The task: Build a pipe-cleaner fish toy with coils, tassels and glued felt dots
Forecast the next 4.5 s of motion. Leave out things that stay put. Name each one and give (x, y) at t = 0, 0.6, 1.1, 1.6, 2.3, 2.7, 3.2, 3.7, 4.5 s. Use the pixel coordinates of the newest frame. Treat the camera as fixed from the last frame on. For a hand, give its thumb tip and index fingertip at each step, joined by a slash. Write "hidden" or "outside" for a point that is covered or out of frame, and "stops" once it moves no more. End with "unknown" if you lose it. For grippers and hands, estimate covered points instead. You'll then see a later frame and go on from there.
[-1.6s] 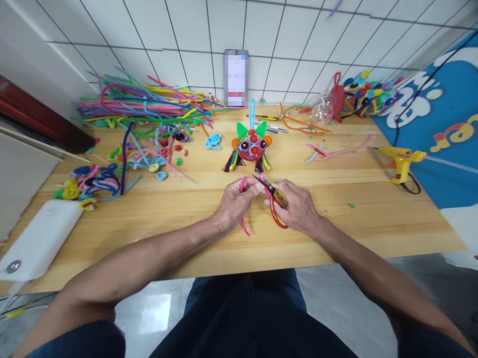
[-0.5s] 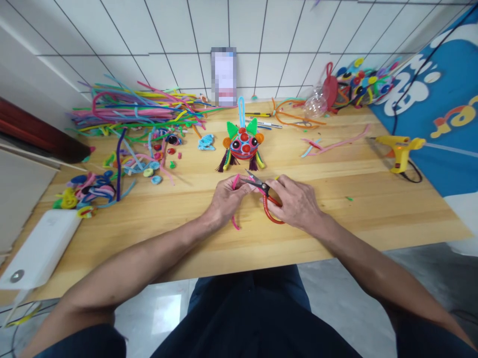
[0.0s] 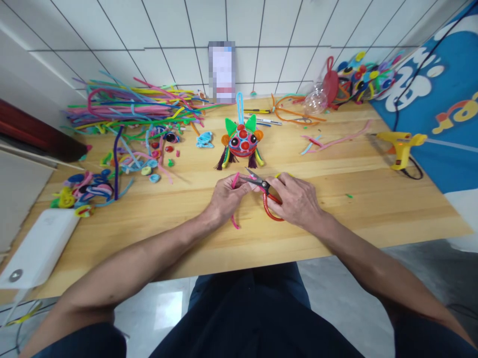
red and yellow handled scissors: (269, 191) (267, 192) (267, 193) (268, 193) (268, 194) (268, 194) (269, 193) (272, 192) (292, 183)
right hand: (267, 193)/(266, 184) (262, 196)/(261, 185) (262, 196)/(261, 187) (266, 196)/(263, 186) (265, 196)/(262, 186) (266, 196)/(262, 186) (263, 198)/(260, 188) (264, 199)/(259, 192) (283, 189)/(281, 177)

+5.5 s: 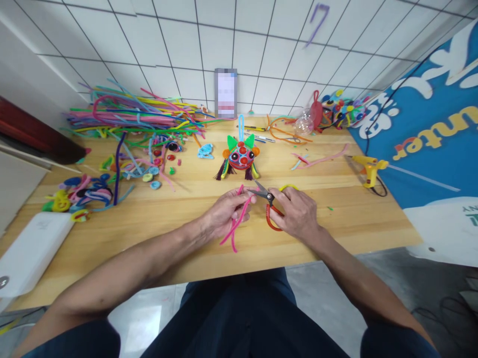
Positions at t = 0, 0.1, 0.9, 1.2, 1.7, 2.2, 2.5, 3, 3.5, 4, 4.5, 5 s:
pink pipe cleaner: (238, 222) (244, 223) (248, 220) (249, 222) (249, 220) (247, 217) (248, 216) (250, 220) stops
right hand: (270, 204)/(268, 192) (269, 203)/(267, 191) (264, 204)/(263, 195) (261, 204)/(262, 196) (266, 202)/(268, 191) (262, 204)/(263, 193) (260, 205)/(261, 196) (261, 206)/(261, 194) (261, 206)/(261, 195) (261, 207)/(261, 197) (265, 204)/(265, 194) (265, 206)/(264, 196)

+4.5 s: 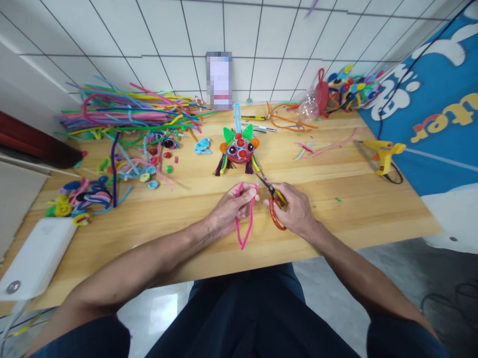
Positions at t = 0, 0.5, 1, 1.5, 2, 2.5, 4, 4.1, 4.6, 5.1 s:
red and yellow handled scissors: (275, 196) (271, 200) (270, 200) (269, 200) (308, 174) (275, 204) (276, 206) (276, 208) (318, 179) (337, 178)
pink pipe cleaner: (251, 219) (252, 220) (253, 221) (252, 221) (251, 217) (253, 223) (250, 221) (249, 221) (245, 216) (236, 217)
left hand: (261, 190)/(255, 192) (262, 191)/(254, 197) (262, 191)/(253, 196) (263, 192)/(255, 198) (264, 192)/(259, 193) (262, 193)/(258, 200) (263, 193)/(255, 198) (262, 194)/(255, 198) (256, 192)/(255, 188) (243, 177)/(239, 194)
right hand: (267, 199)/(266, 189) (267, 201)/(266, 191) (267, 201)/(266, 192) (267, 201)/(265, 193) (307, 178)/(307, 166) (272, 206)/(270, 194) (264, 207)/(268, 204) (261, 210)/(266, 207) (318, 183)/(314, 170) (259, 214)/(249, 193)

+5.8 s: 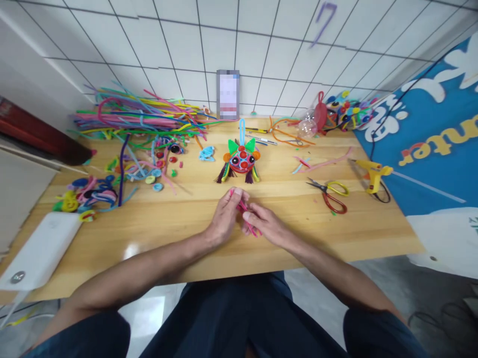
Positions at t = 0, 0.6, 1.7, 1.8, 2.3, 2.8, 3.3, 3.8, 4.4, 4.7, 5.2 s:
pink pipe cleaner: (246, 217) (262, 201) (244, 200) stops
pink pipe cleaner: (252, 221) (266, 199) (297, 187) stops
left hand: (244, 188)/(248, 198) (251, 191)/(250, 191) (241, 201)/(243, 206) (242, 201)/(243, 206) (240, 204)/(241, 208) (233, 207)/(238, 207) (235, 201)/(236, 203) (233, 202)/(232, 208) (234, 201)/(232, 205) (235, 202)/(234, 205) (239, 205)/(238, 210)
right hand: (240, 213)/(240, 216) (271, 208)/(269, 214) (250, 200)/(247, 204) (251, 198)/(247, 202) (248, 199)/(247, 203) (248, 202)/(248, 204) (249, 199)/(249, 202) (246, 202)/(247, 205) (247, 201)/(247, 205) (244, 203)/(244, 201) (244, 202)/(246, 207)

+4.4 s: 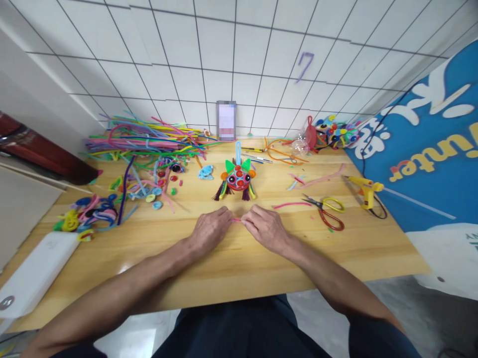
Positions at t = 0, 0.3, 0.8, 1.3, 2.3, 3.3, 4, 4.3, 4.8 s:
pink pipe cleaner: (238, 220) (238, 218) (239, 220) (240, 219) (239, 211) (235, 206) (235, 211) (244, 220) (245, 221)
left hand: (231, 219)/(229, 223) (232, 219)/(231, 223) (236, 223)/(234, 228) (237, 220)/(237, 223) (234, 214)/(234, 218) (234, 208)/(228, 213) (231, 212)/(230, 215) (233, 205)/(228, 208) (233, 206)/(228, 210)
right hand: (244, 219)/(244, 222) (241, 220)/(240, 219) (241, 220)/(242, 224) (242, 217)/(245, 221) (239, 207)/(242, 213) (237, 204)/(240, 209) (239, 209)/(239, 214) (234, 204)/(236, 209) (233, 207)/(237, 212)

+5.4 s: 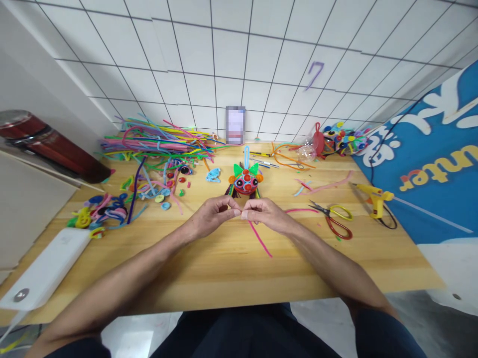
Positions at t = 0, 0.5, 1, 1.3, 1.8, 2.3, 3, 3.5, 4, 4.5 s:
pink pipe cleaner: (257, 234) (256, 235) (242, 232) (255, 235) (249, 228) (258, 233) (261, 233) (248, 227) (251, 229) (248, 228)

